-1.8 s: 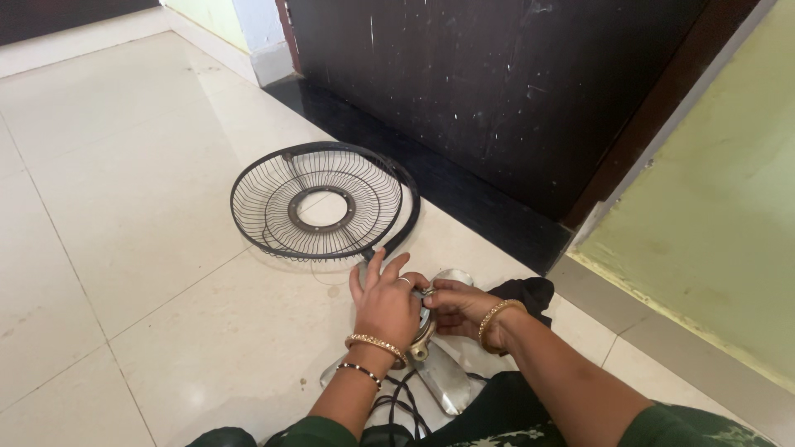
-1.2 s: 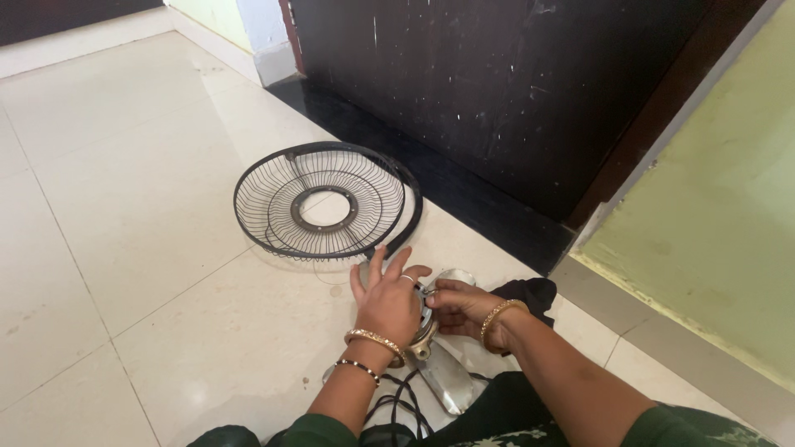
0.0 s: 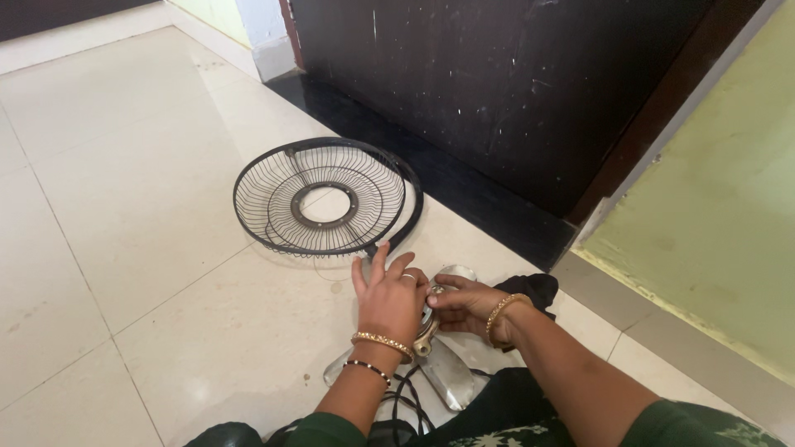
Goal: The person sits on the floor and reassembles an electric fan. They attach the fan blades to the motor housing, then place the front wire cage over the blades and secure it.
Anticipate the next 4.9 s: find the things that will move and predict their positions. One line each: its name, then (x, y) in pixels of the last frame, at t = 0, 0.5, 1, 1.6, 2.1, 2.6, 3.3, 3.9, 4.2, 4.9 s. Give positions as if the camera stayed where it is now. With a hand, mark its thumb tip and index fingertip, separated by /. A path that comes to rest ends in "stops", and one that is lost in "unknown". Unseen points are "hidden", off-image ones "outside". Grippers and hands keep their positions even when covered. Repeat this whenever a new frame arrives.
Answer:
metal fan motor with blades: (422, 319) (422, 319) (423, 318) (423, 318) (421, 312) (418, 305) stops
left hand: (426, 288)/(422, 284) (423, 288)/(425, 275) (426, 287)/(423, 284) (419, 286)/(423, 285) (427, 305)/(407, 255) (436, 315)/(390, 257) (436, 333)/(365, 263) stops
right hand: (426, 298)/(440, 282) (426, 299)/(438, 281) (426, 299)/(441, 280) (426, 301)/(442, 280) (433, 300)/(440, 280) (438, 285)/(433, 276) (438, 281)/(444, 282) (443, 283)/(439, 278) (440, 287)/(443, 281) (439, 279)/(442, 276)

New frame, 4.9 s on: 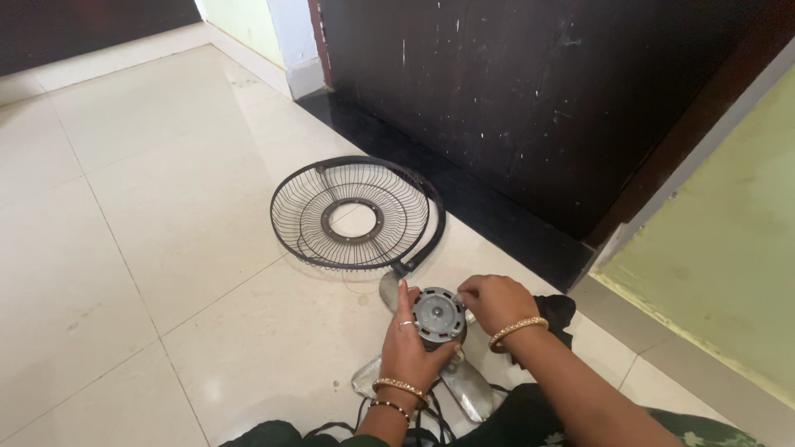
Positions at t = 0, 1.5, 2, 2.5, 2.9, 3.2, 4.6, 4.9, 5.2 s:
left hand: (456, 348)/(395, 278) (452, 350)/(402, 280) (454, 353)/(403, 283) (454, 352)/(402, 282) (455, 351)/(404, 284) (453, 353)/(402, 285) (420, 336)/(395, 297) (409, 325)/(403, 313) (404, 324)/(398, 322)

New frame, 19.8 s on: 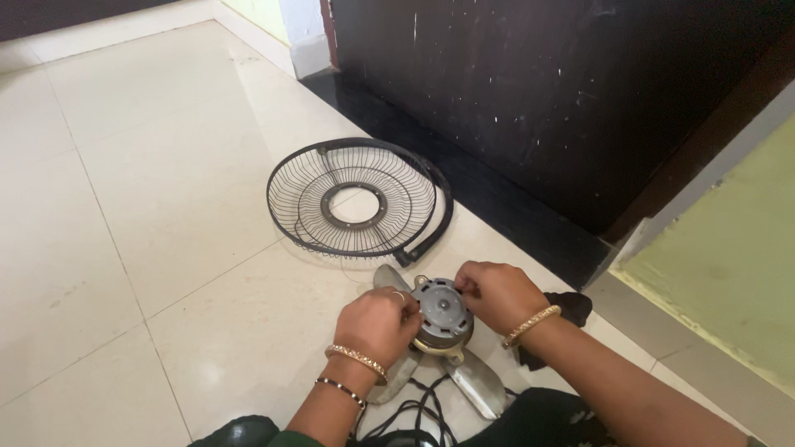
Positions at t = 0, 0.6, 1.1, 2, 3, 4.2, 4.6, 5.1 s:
black wire fan cage: (358, 200) (358, 200) (357, 178) (364, 165) (401, 168) (412, 170) (423, 173) (421, 188)
metal fan motor with blades: (442, 315) (442, 310) (434, 299) stops
left hand: (418, 317)/(412, 314) (425, 307)/(413, 307) (373, 251)/(375, 228) (400, 175)/(397, 161) (349, 195)/(278, 106) (344, 169)/(289, 126) (359, 174)/(304, 138) (356, 200)/(315, 171)
right hand: (465, 298)/(462, 286) (453, 290)/(459, 286) (436, 238)/(429, 222) (434, 192)/(441, 165) (506, 182)/(497, 161) (523, 210)/(516, 191) (528, 207)/(521, 191) (545, 173)/(520, 190)

